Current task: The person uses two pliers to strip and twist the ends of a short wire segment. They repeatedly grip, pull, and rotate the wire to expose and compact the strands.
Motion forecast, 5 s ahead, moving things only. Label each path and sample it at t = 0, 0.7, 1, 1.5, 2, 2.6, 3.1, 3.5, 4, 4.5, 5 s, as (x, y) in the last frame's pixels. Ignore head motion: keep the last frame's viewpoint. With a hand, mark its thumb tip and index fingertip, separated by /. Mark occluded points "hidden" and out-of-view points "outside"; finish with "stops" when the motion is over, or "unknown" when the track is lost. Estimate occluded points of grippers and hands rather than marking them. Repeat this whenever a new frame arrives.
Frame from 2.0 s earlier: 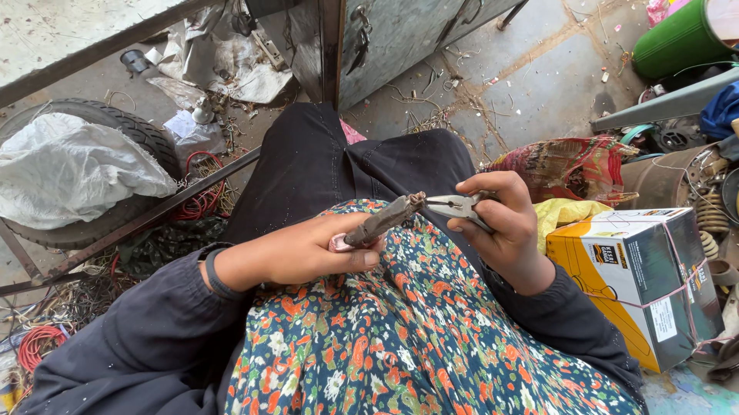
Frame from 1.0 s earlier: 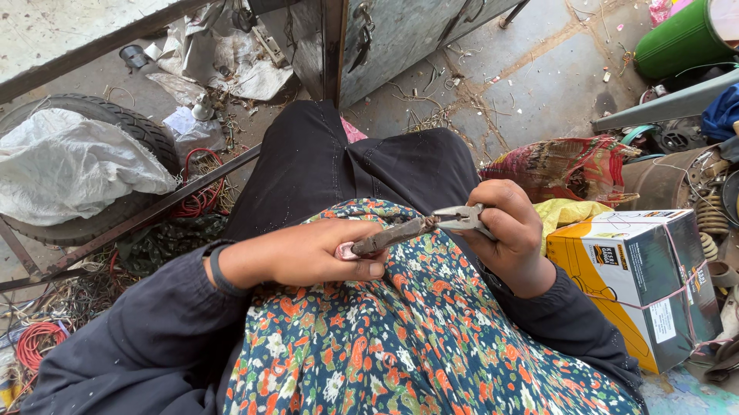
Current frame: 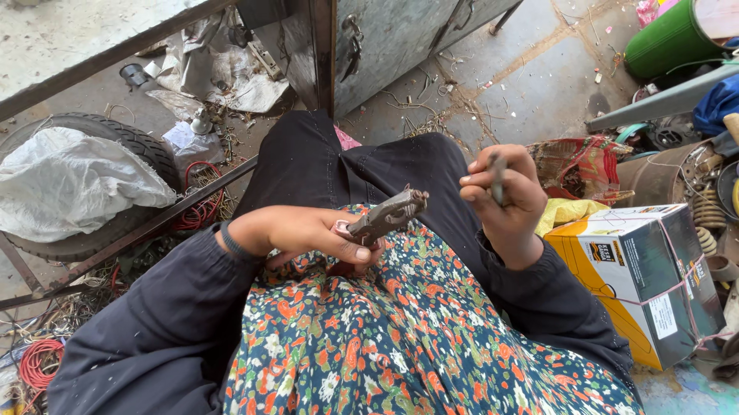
dark pliers with pink handles: (372, 225) (390, 235) (390, 235) (388, 237) (366, 216) (373, 226) (380, 238) (378, 242) (378, 228) (376, 225) (355, 226)
silver long-nose pliers: (498, 181) (477, 180) (475, 172) (472, 182) (453, 188) (455, 183) (453, 188) (458, 185) (466, 167) (465, 173) (454, 186)
short copper wire piece: (424, 196) (444, 213) (446, 213) (443, 218) (412, 182) (423, 197) (435, 213) (433, 219) (430, 199) (425, 197) (395, 202)
left hand: (365, 259)/(372, 262) (381, 269)/(381, 266) (380, 269)/(382, 264) (381, 273)/(382, 269) (366, 252)/(367, 254) (372, 261)/(369, 259) (378, 271)/(385, 264) (373, 276)/(405, 240) (374, 266)/(381, 260) (371, 263)/(372, 258) (360, 264)/(355, 262)
right hand: (457, 186)/(468, 177) (446, 219)/(453, 207) (449, 222)/(453, 206) (451, 230)/(448, 213) (444, 226)/(429, 188) (450, 223)/(431, 191) (431, 229)/(426, 206) (433, 230)/(426, 215) (447, 215)/(433, 191) (452, 215)/(440, 192) (459, 219)/(443, 195)

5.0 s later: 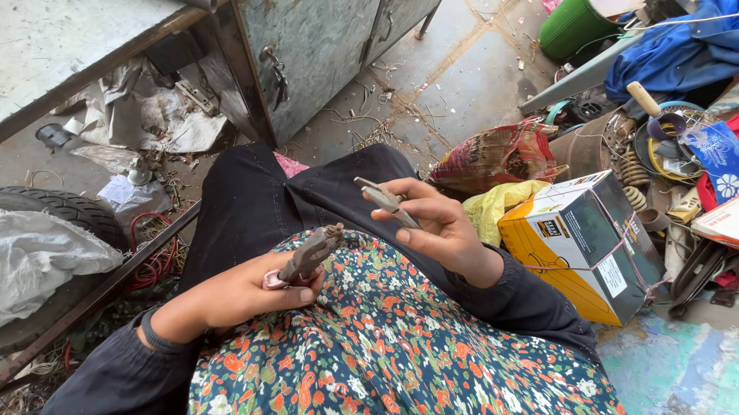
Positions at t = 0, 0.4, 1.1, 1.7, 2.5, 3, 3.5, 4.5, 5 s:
dark pliers with pink handles: (301, 261) (300, 246) (310, 242) (314, 249) (311, 298) (305, 238) (308, 243) (316, 248) (310, 241)
silver long-nose pliers: (389, 204) (375, 216) (374, 218) (388, 224) (385, 258) (387, 216) (378, 204) (385, 211) (388, 210)
short copper wire piece: (338, 228) (334, 204) (341, 200) (347, 209) (357, 281) (335, 194) (341, 196) (352, 204) (340, 195)
left hand: (312, 298)/(308, 296) (312, 280)/(312, 279) (322, 276)/(312, 278) (324, 283)/(313, 282) (298, 349)/(300, 341) (315, 282)/(319, 280) (323, 280)/(314, 283) (328, 284)/(322, 283) (321, 278)/(313, 279)
right hand: (401, 235)/(380, 214) (395, 247)/(375, 229) (390, 251)/(368, 232) (390, 247)/(390, 242) (378, 273)/(397, 247) (376, 237)/(380, 233) (370, 230)/(366, 211) (378, 232)/(402, 229) (385, 226)/(394, 222)

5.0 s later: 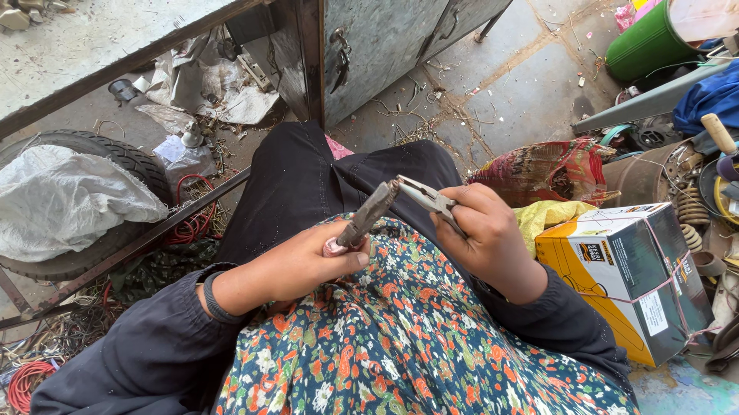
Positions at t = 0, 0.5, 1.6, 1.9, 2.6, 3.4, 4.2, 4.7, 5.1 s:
dark pliers with pink handles: (359, 222) (363, 245) (364, 225) (366, 228) (366, 247) (377, 228) (371, 257) (378, 258) (370, 235)
silver long-nose pliers: (440, 204) (448, 218) (431, 199) (434, 201) (435, 212) (438, 199) (435, 228) (445, 226) (429, 206)
short copper wire piece: (395, 182) (410, 214) (400, 186) (401, 189) (407, 222) (416, 189) (406, 236) (426, 237) (410, 196)
left hand: (365, 260)/(357, 260) (363, 286)/(359, 283) (376, 261)/(367, 263) (374, 265)/(365, 265) (359, 289)/(357, 295) (380, 265)/(371, 266) (355, 303)/(354, 303) (369, 302)/(370, 297) (374, 271)/(365, 270)
right hand: (434, 219)/(444, 217) (434, 227)/(454, 223) (422, 218)/(432, 207) (421, 217)/(433, 211) (419, 215)/(445, 207) (433, 218)/(436, 213) (416, 235)/(443, 222) (424, 229)/(453, 212) (421, 232)/(423, 229)

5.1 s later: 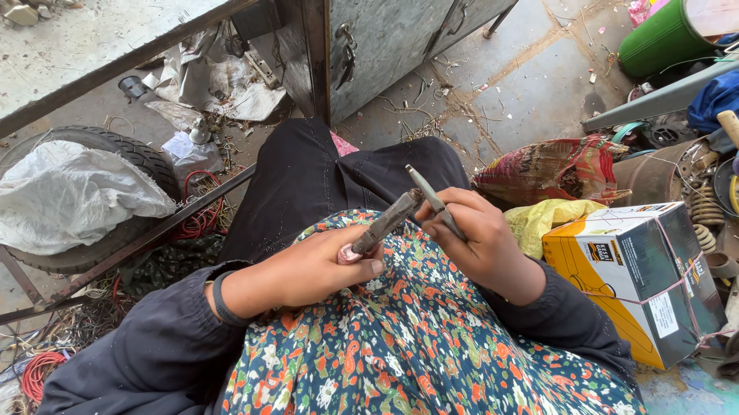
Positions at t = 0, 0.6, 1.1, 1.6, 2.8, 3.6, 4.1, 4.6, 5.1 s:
dark pliers with pink handles: (376, 232) (373, 257) (383, 244) (373, 240) (372, 236) (369, 234) (355, 224) (347, 236) (351, 233)
silver long-nose pliers: (436, 203) (440, 230) (444, 209) (433, 207) (483, 170) (457, 148) (431, 212) (425, 243) (422, 255)
short copper wire piece: (418, 193) (415, 239) (428, 216) (414, 202) (418, 202) (415, 195) (395, 182) (385, 229) (391, 248)
left hand: (380, 267)/(372, 267) (357, 304)/(357, 299) (377, 286)/(375, 285) (378, 279)/(375, 276) (368, 280)/(368, 274) (367, 277)/(367, 272) (363, 264)/(363, 252) (352, 256)/(368, 216) (343, 242)/(361, 205)
right hand: (428, 229)/(431, 226) (422, 231)/(446, 222) (426, 208)/(429, 196) (420, 217)/(428, 215) (435, 208)/(434, 185) (446, 205)/(426, 187) (419, 283)/(411, 215) (415, 286)/(424, 255) (425, 297)/(434, 274)

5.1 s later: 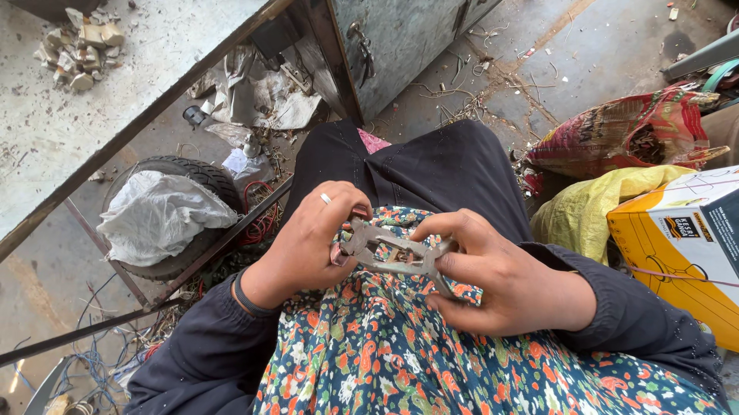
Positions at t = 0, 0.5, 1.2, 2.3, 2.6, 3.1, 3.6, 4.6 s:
dark pliers with pink handles: (357, 241) (357, 232) (375, 248) (393, 239) (391, 229) (397, 227) (402, 230) (402, 236)
silver long-nose pliers: (428, 261) (440, 234) (447, 216) (463, 180) (460, 160) (467, 162) (487, 158) (462, 174)
short copper wire piece: (400, 254) (403, 245) (412, 222) (443, 186) (441, 173) (448, 202) (449, 197) (446, 208)
left hand: (352, 250)/(364, 213) (353, 242)/(355, 203) (377, 286)/(374, 273) (392, 287)/(382, 291) (397, 276)/(387, 283) (398, 246)/(382, 238) (404, 256)/(392, 249) (401, 269)/(413, 222)
right hand: (434, 305)/(441, 280) (424, 258)/(465, 241) (429, 233)/(460, 219) (443, 189)/(456, 188) (454, 199)/(461, 201) (463, 241)/(459, 207) (443, 229)/(446, 181) (443, 224)/(433, 198)

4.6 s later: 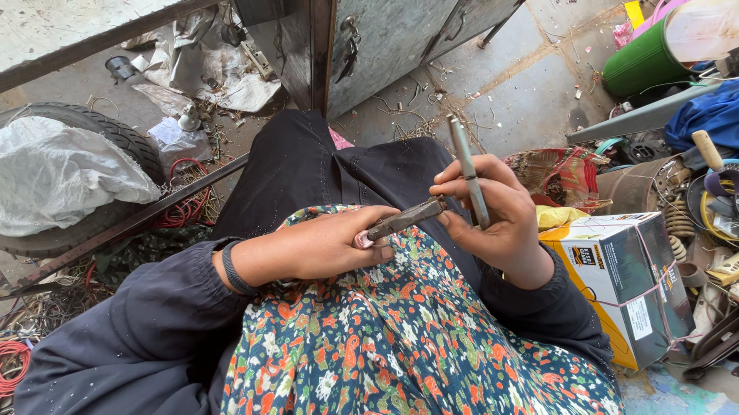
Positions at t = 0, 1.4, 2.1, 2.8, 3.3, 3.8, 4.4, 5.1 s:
dark pliers with pink handles: (390, 225) (377, 214) (292, 172) (282, 173) (277, 175) (279, 171) (274, 171) (279, 179)
silver long-nose pliers: (468, 169) (482, 160) (414, 255) (404, 259) (402, 262) (403, 263) (399, 264) (409, 262)
short copper wire piece: (442, 202) (436, 197) (378, 207) (366, 218) (358, 222) (357, 222) (353, 225) (355, 230)
left hand: (390, 256)/(400, 214) (384, 234)/(374, 215) (284, 156)/(286, 141) (270, 136)/(276, 132) (267, 139)/(272, 132) (269, 134)/(277, 130) (269, 134)/(276, 128) (271, 148)/(275, 143)
right hand: (441, 215)/(438, 188) (443, 217)/(443, 177) (468, 312)/(398, 303) (443, 282)/(440, 306) (442, 287)/(444, 310) (443, 288)/(447, 309) (433, 277)/(439, 298) (432, 282)/(393, 275)

